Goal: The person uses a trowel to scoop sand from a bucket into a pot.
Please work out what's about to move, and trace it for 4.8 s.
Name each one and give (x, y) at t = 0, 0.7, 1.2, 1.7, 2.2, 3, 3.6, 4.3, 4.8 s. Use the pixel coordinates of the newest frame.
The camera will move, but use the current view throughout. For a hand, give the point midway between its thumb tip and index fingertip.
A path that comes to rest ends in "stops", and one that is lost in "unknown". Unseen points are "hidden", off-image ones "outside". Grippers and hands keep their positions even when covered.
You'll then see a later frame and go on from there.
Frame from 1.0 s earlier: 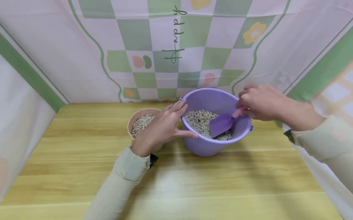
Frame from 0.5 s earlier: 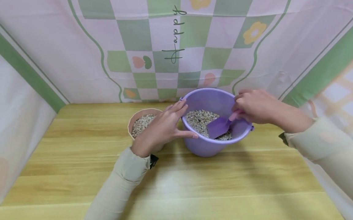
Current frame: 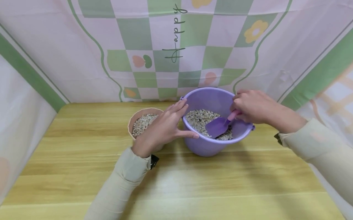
purple trowel with pink handle: (224, 123) (220, 124) (220, 124) (218, 123) (218, 123) (218, 123) (216, 122) (214, 120) (212, 119)
right hand: (241, 118) (237, 119) (237, 119) (232, 119) (231, 119) (230, 117) (229, 117) (227, 115) (225, 115)

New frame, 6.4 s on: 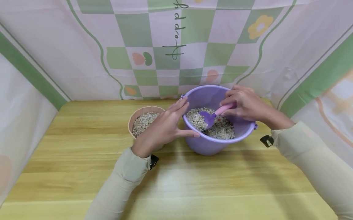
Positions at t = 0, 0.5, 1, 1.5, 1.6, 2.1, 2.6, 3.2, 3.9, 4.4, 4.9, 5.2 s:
purple trowel with pink handle: (213, 116) (214, 115) (215, 114) (215, 114) (216, 114) (218, 113) (220, 112) (222, 109) (219, 106) (216, 106) (208, 107) (203, 109)
right hand: (228, 111) (230, 111) (231, 110) (232, 109) (233, 109) (236, 109) (238, 109) (241, 106) (238, 103) (235, 102) (228, 103) (222, 104)

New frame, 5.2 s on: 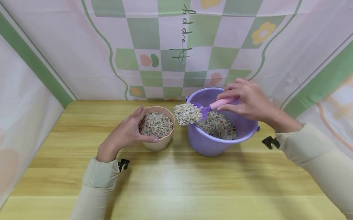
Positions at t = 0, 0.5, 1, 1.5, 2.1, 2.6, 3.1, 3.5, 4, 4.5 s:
purple trowel with pink handle: (207, 109) (202, 106) (196, 102) (190, 101) (185, 103) (182, 105) (179, 107) (178, 108) (179, 108) (178, 104)
right hand: (225, 105) (220, 102) (214, 97) (208, 96) (201, 97) (197, 101) (194, 103) (193, 104) (194, 103) (191, 98)

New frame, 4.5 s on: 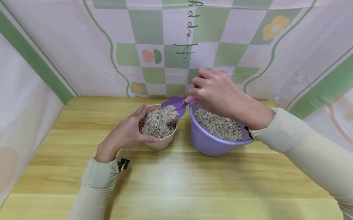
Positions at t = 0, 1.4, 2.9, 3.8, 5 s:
purple trowel with pink handle: (183, 104) (215, 90) (239, 109) (238, 122) (232, 124)
right hand: (196, 97) (239, 88) (256, 106) (258, 117) (248, 119)

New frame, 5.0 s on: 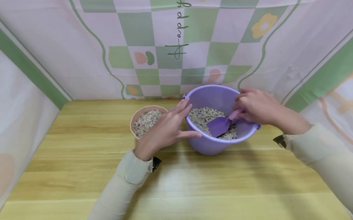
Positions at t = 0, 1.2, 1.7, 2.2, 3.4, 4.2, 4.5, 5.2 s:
purple trowel with pink handle: (226, 122) (220, 122) (219, 121) (214, 120) (214, 117) (215, 115) (216, 114) (217, 113)
right hand: (241, 117) (233, 116) (231, 115) (228, 116) (229, 112) (232, 109) (233, 109) (236, 109)

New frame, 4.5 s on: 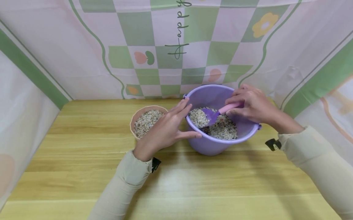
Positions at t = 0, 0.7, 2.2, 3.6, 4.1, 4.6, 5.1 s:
purple trowel with pink handle: (216, 114) (218, 113) (225, 108) (215, 103) (207, 102) (197, 102) (188, 99)
left hand: (203, 120) (203, 119) (202, 118) (158, 122) (159, 124) (158, 123) (163, 124)
right hand: (234, 109) (236, 109) (245, 105) (236, 100) (227, 98) (217, 96) (208, 93)

